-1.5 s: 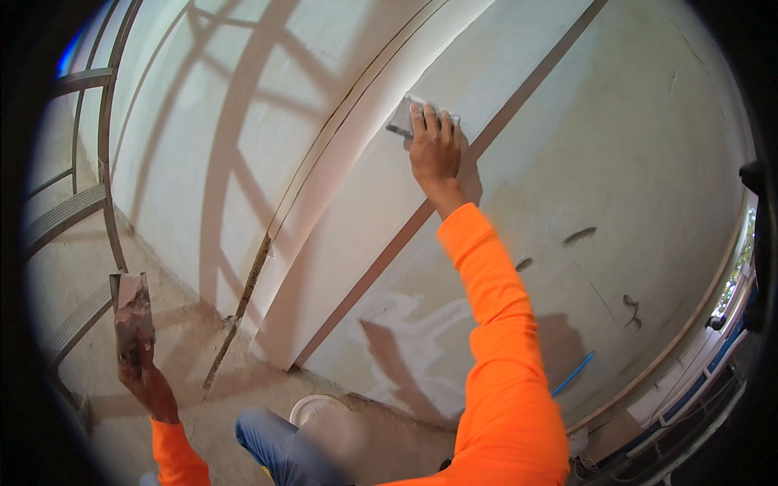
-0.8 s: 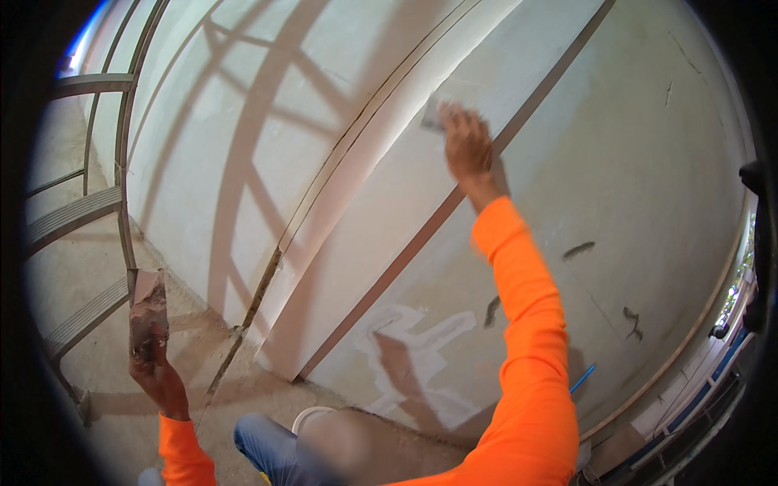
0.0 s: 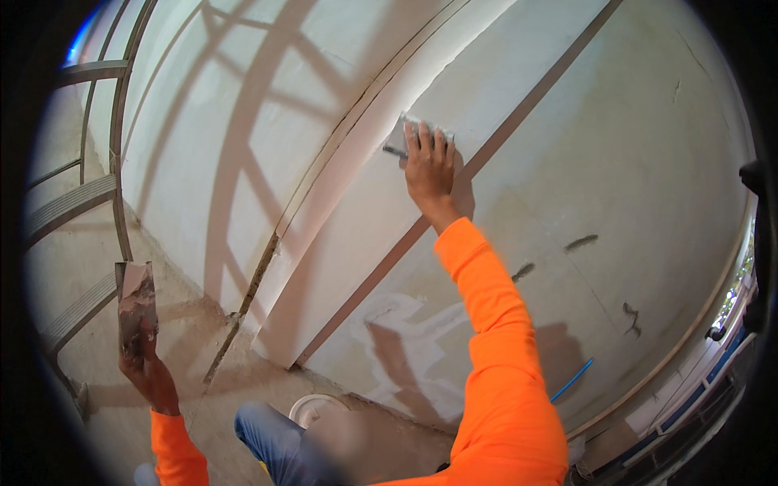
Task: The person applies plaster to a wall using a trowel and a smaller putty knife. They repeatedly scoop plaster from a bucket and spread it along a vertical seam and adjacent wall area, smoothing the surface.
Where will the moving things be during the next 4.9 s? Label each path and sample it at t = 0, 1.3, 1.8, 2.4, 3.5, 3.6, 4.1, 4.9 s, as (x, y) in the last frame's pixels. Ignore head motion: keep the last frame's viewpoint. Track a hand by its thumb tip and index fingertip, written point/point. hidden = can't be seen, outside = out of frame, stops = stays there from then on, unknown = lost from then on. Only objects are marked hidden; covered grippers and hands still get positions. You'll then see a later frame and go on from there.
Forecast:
metal putty scraper with black grip edge: (416, 141) (396, 157) (428, 124) (432, 127) (441, 109) (414, 134) (295, 262) (280, 343)
wide plaster-covered scraper blade: (136, 305) (139, 305) (141, 303) (140, 302) (136, 306) (137, 306) (176, 315) (241, 341)
left hand: (144, 327)/(138, 312) (147, 327)/(143, 313) (149, 327)/(144, 312) (148, 326)/(142, 310) (143, 326)/(138, 312) (144, 326)/(139, 313) (176, 341)/(171, 328) (229, 361)/(233, 337)
right hand: (411, 155)/(410, 130) (390, 175)/(390, 145) (425, 141)/(416, 115) (425, 143)/(424, 117) (439, 117)/(443, 92) (413, 145)/(416, 118) (305, 279)/(302, 257) (283, 346)/(276, 338)

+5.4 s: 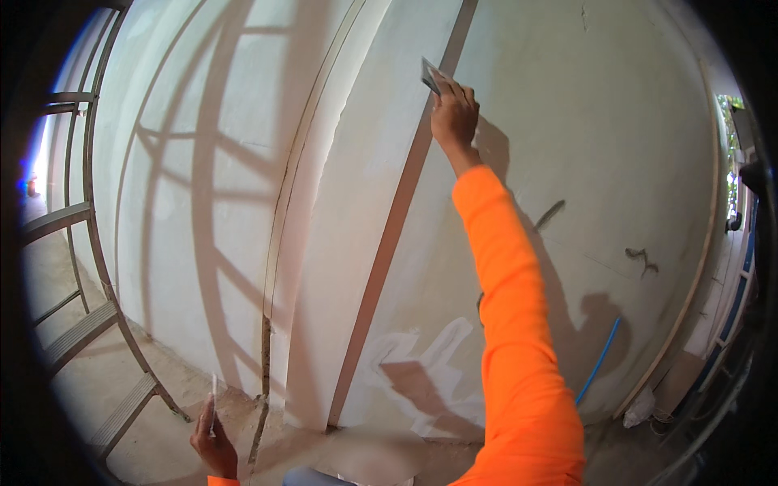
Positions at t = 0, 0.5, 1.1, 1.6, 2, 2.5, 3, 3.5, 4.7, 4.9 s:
metal putty scraper with black grip edge: (434, 78) (428, 57) (392, 146) (410, 94) (393, 99) (388, 103) (370, 177) (366, 125) (356, 231) (370, 190)
wide plaster-covered scraper blade: (213, 403) (186, 425) (173, 428) (168, 425) (160, 431) (165, 429) stops
left hand: (216, 418)/(213, 398) (191, 437)/(184, 421) (176, 442)/(166, 430) (179, 441)/(172, 432) (171, 444)/(163, 435) (175, 441)/(167, 432) stops
right hand: (436, 93)/(433, 75) (436, 69)/(429, 58) (396, 158)/(389, 136) (417, 108)/(408, 94) (408, 98)/(396, 80) (398, 116)/(387, 96) (382, 171)/(373, 153) (373, 138)/(364, 116) (358, 241)/(347, 221) (383, 195)/(369, 173)

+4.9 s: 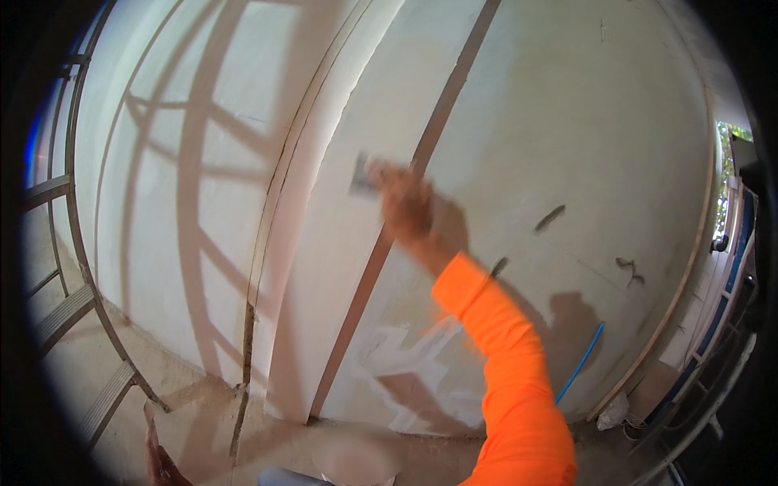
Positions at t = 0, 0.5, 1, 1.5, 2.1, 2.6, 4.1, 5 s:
metal putty scraper with black grip edge: (374, 177) (438, 116) (434, 69) (380, 196) (408, 120) (418, 112) (372, 203) (358, 245)
right hand: (388, 184)/(375, 159) (455, 126)/(426, 103) (446, 84)/(433, 63) (381, 210)/(372, 185) (420, 124)/(412, 98) (419, 128)/(415, 102) (385, 208)/(373, 187) (360, 255)/(350, 231)

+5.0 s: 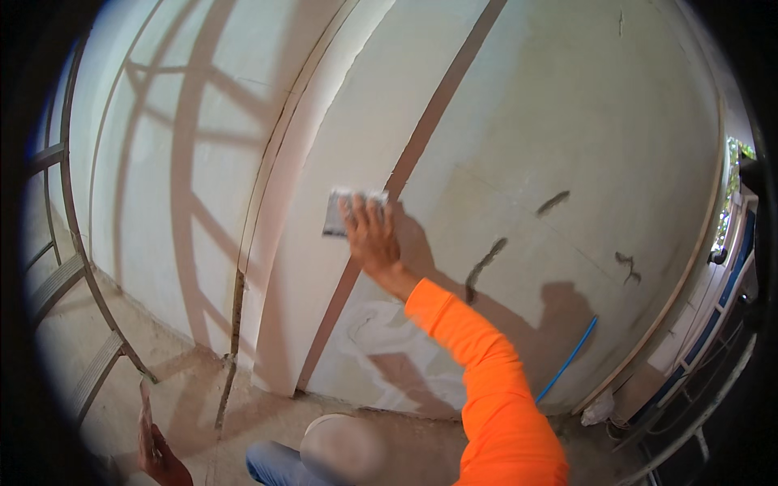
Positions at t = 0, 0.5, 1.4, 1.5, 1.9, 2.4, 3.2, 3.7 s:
metal putty scraper with black grip edge: (354, 214) (454, 16) (360, 195) (349, 220) (396, 118) (449, 57) (360, 198) (387, 109)
right hand: (354, 224)/(345, 198) (460, 31)/(457, 10) (364, 207)/(356, 181) (353, 233)/(344, 209) (405, 136)/(395, 108) (458, 73)/(456, 47) (363, 211)/(359, 181) (400, 128)/(396, 97)

